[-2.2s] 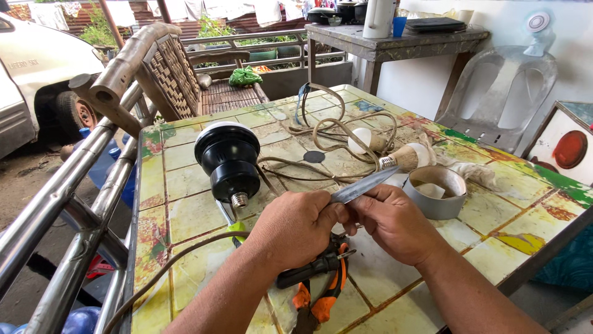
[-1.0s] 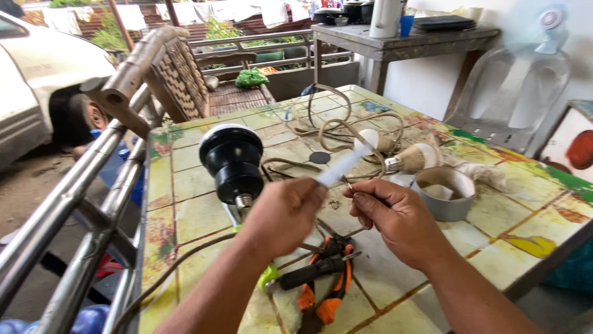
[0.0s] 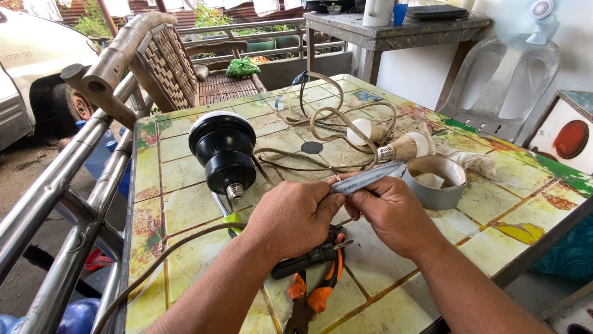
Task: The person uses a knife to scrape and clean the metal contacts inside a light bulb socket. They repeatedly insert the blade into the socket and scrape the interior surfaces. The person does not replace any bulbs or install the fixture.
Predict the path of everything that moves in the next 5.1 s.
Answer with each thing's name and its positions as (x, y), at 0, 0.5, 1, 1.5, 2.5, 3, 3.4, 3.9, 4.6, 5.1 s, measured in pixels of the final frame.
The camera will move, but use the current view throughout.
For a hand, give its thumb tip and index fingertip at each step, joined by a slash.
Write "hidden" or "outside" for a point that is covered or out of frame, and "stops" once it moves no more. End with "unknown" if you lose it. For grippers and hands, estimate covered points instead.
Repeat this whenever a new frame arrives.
knife with dark handle: (359, 181) (354, 180) (346, 176) (356, 175) (355, 176) (351, 177) (345, 180) (349, 174) (346, 171) (354, 172)
brown electrical cord: (337, 177) (337, 174) (337, 172) (335, 174) (337, 174) (334, 173) (335, 174) (337, 172) (340, 165) (350, 168)
left hand: (341, 199)/(327, 209) (336, 197)/(318, 208) (329, 192)/(309, 206) (341, 194)/(324, 205) (341, 196)/(322, 208) (335, 193)/(316, 205) (332, 196)/(313, 210) (336, 191)/(319, 205) (333, 188)/(315, 203) (342, 189)/(324, 205)
right hand: (352, 192)/(334, 190) (349, 189)/(336, 193) (347, 191)/(341, 202) (349, 193)/(339, 201) (350, 189)/(340, 197) (347, 191)/(344, 205) (350, 190)/(348, 204) (349, 189)/(344, 201) (350, 184)/(342, 195) (358, 183)/(349, 193)

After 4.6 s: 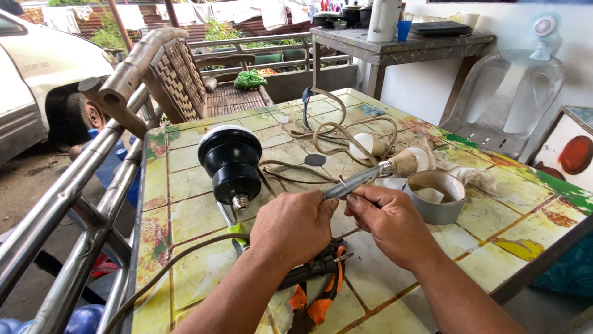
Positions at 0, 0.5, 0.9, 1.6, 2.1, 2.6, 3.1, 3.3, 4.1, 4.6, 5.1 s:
knife with dark handle: (347, 186) (355, 187) (358, 188) (287, 160) (368, 194) (366, 197) (359, 195) (358, 196) (348, 195) (355, 190) (356, 189)
brown electrical cord: (342, 180) (352, 183) (347, 186) (358, 183) (347, 190) (346, 193) (343, 190) (342, 190) (338, 192) (343, 189) (345, 187)
left hand: (334, 203)/(317, 217) (343, 204)/(326, 219) (343, 207)/(328, 219) (282, 177)/(277, 195) (350, 212)/(331, 221) (349, 218)/(331, 229) (342, 210)/(323, 223) (342, 211)/(322, 222) (331, 211)/(309, 222) (339, 210)/(320, 222) (342, 210)/(325, 220)
right hand: (352, 199)/(343, 209) (359, 198)/(351, 207) (356, 204)/(350, 217) (367, 196)/(352, 195) (360, 205)/(345, 200) (353, 208)/(343, 211) (352, 205)/(343, 207) (349, 206)/(344, 215) (351, 205)/(347, 219) (350, 207)/(340, 210) (353, 203)/(337, 196)

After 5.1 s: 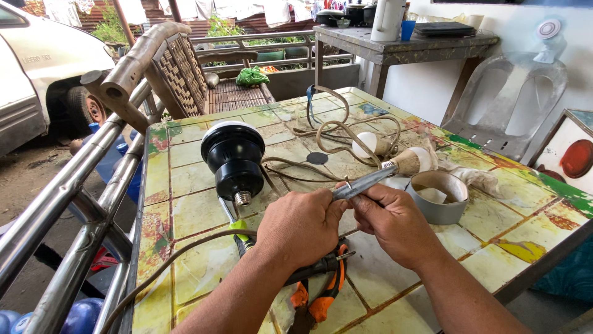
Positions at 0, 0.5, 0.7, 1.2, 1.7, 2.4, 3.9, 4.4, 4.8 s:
knife with dark handle: (359, 185) (360, 185) (363, 188) (360, 187) (353, 189) (357, 187) (290, 168) (331, 158) (328, 157)
brown electrical cord: (347, 183) (348, 182) (349, 184) (348, 185) (344, 186) (341, 188) (350, 186) (341, 205) (331, 211)
left hand: (344, 206)/(326, 215) (345, 203)/(326, 215) (351, 208)/(335, 221) (344, 203)/(323, 215) (336, 204)/(314, 214) (341, 204)/(323, 215) (283, 180)/(273, 201) (336, 197)/(331, 203) (326, 202)/(324, 207)
right hand: (355, 199)/(339, 191) (358, 199)/(343, 199) (357, 199)/(340, 190) (356, 199)/(348, 210) (356, 198)/(352, 215) (352, 203)/(345, 215) (369, 193)/(355, 189) (348, 214)/(337, 208) (338, 219)/(328, 217)

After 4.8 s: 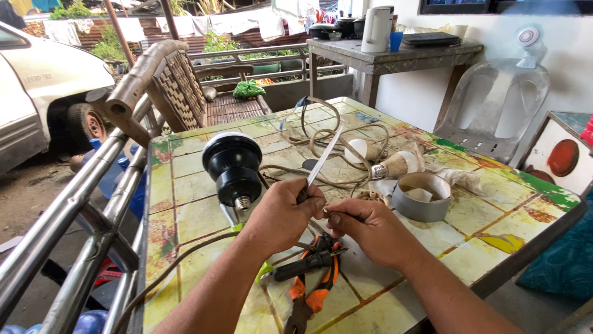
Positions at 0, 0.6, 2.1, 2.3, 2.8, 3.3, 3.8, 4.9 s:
knife with dark handle: (321, 162) (301, 156) (315, 176) (317, 175) (316, 175) (313, 174) (312, 175) (265, 154)
brown electrical cord: (325, 212) (307, 190) (308, 176) (308, 177) (307, 177) (310, 183) (306, 178) (317, 178)
left hand: (321, 203)/(319, 208) (302, 188)/(295, 193) (310, 199)/(317, 209) (311, 200)/(317, 208) (310, 198)/(314, 209) (307, 197)/(305, 211) (307, 196)/(303, 213) (273, 180)/(263, 187)
right hand: (333, 219)/(323, 217) (312, 194)/(309, 204) (313, 187)/(307, 189) (314, 187)/(307, 188) (311, 187)/(308, 191) (313, 187)/(307, 186) (314, 187)/(310, 191) (324, 187)/(316, 186)

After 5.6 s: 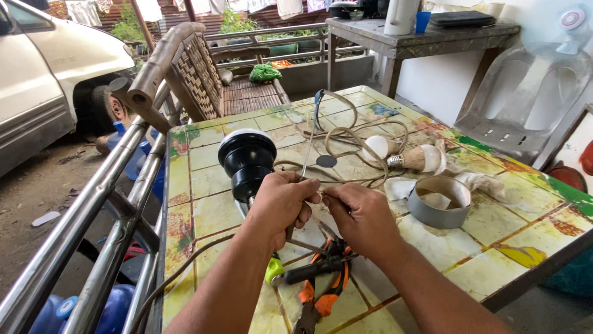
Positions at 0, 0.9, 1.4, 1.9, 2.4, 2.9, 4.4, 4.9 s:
knife with dark handle: (306, 160) (337, 184) (344, 186) (342, 181) (339, 184) (334, 182) (341, 185) (344, 184)
brown electrical cord: (321, 193) (332, 198) (332, 187) (331, 186) (332, 186) (330, 183) (337, 178) (333, 185)
left hand: (317, 181)/(317, 193) (325, 205)/(314, 209) (335, 208)/(327, 216) (337, 204)/(330, 224) (330, 205)/(320, 216) (328, 202)/(317, 217) (328, 200)/(312, 213) (332, 201)/(321, 211)
right hand: (327, 200)/(325, 190) (338, 196)/(331, 198) (341, 197)/(331, 191) (341, 195)/(332, 193) (338, 193)/(330, 194) (336, 190)/(330, 196) (342, 190)/(329, 193) (337, 195)/(332, 209)

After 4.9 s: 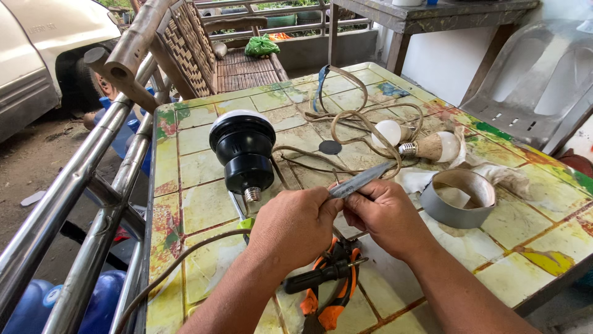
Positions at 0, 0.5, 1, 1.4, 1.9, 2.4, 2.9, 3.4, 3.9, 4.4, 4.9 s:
knife with dark handle: (354, 184) (347, 187) (338, 185) (345, 179) (324, 153) (308, 148) (316, 144) (340, 153) (308, 147) (304, 149) (362, 171)
brown electrical cord: (340, 183) (336, 185) (333, 188) (334, 182) (339, 182) (333, 188) (334, 186) (344, 178) (334, 187) (330, 188) (352, 174)
left hand: (340, 203)/(326, 213) (331, 205)/(316, 213) (324, 203)/(311, 215) (327, 200)/(315, 211) (316, 177)/(312, 188) (326, 179)/(325, 187) (329, 177)/(328, 192) (335, 186)/(328, 184) (329, 173)/(327, 188) (322, 175)/(322, 192) (342, 196)/(330, 203)
right hand: (344, 194)/(338, 209) (344, 197)/(341, 215) (344, 198)/(340, 214) (342, 199)/(340, 212) (349, 195)/(333, 193) (341, 199)/(333, 189) (343, 184)/(335, 191) (352, 181)/(345, 181) (342, 194)/(334, 194) (336, 197)/(333, 191) (357, 178)/(348, 182)

